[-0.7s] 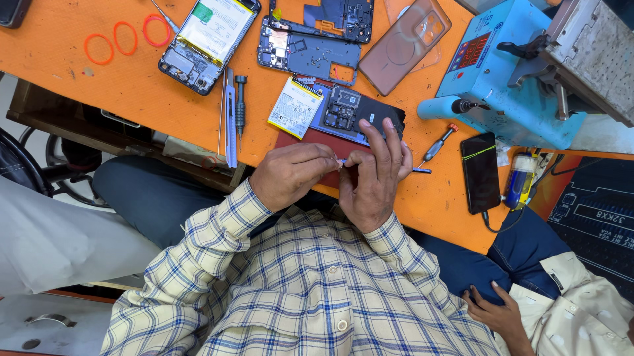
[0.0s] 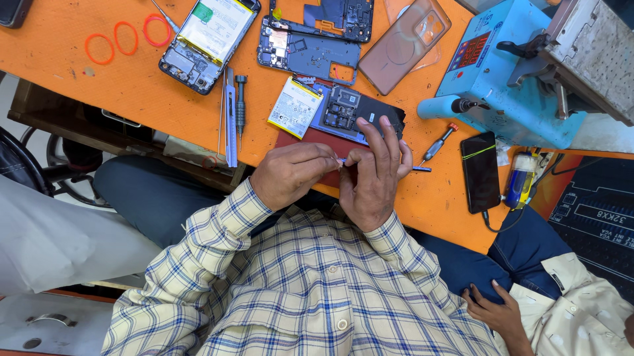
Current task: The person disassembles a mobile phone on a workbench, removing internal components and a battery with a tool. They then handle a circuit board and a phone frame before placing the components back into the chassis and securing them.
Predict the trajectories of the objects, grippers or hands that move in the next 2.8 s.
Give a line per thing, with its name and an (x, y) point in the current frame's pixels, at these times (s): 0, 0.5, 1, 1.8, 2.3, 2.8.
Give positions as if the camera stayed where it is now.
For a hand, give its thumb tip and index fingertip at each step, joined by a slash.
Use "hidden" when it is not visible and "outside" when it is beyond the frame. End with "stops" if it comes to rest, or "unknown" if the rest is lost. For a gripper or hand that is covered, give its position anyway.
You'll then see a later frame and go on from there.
blue phone chassis with exposed internals: (376, 165) (377, 165) (378, 166) (368, 166) (374, 177) (373, 185)
left hand: (328, 172)/(336, 161) (328, 171)/(335, 161) (328, 171)/(336, 162) (332, 167)/(337, 158) (333, 199)/(347, 186) (332, 183)/(327, 188)
right hand: (348, 163)/(350, 161) (346, 163)/(350, 160) (348, 162)/(351, 160) (350, 169)/(366, 137) (378, 187)/(384, 154) (366, 187)/(367, 163)

